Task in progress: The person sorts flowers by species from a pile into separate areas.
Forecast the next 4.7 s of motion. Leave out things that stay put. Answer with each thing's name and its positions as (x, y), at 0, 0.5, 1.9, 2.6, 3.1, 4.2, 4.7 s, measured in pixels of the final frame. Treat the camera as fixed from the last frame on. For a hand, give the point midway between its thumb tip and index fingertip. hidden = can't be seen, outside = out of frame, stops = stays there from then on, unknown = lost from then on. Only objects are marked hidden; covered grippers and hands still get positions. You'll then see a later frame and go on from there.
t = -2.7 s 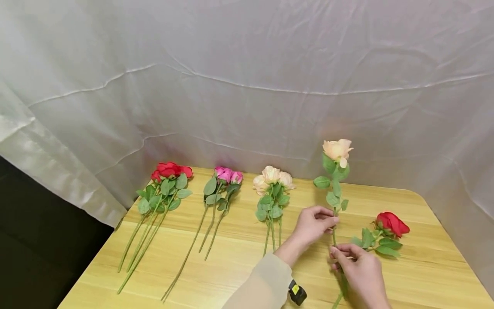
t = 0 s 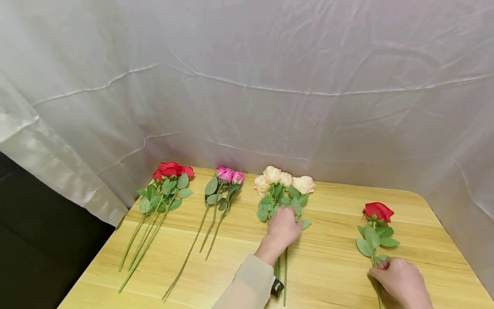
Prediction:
red rose: hidden (348, 225) (282, 205) (223, 194) (164, 192) (143, 203) (145, 202)
left hand: (299, 221) (310, 208) (285, 201) (226, 189) (164, 188) (141, 203) (145, 200)

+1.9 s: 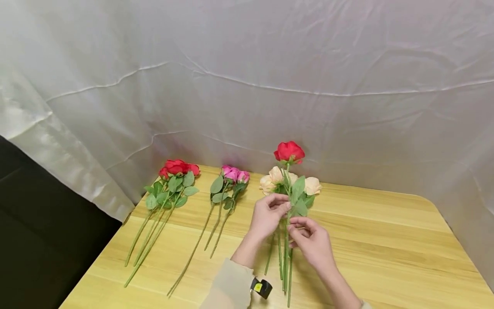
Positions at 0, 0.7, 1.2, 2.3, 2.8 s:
red rose: (288, 206) (229, 193) (170, 190) (150, 200) (151, 199)
left hand: (291, 201) (232, 188) (171, 186) (147, 200) (152, 197)
right hand: (290, 225) (313, 225) (343, 237) (293, 244) (297, 244)

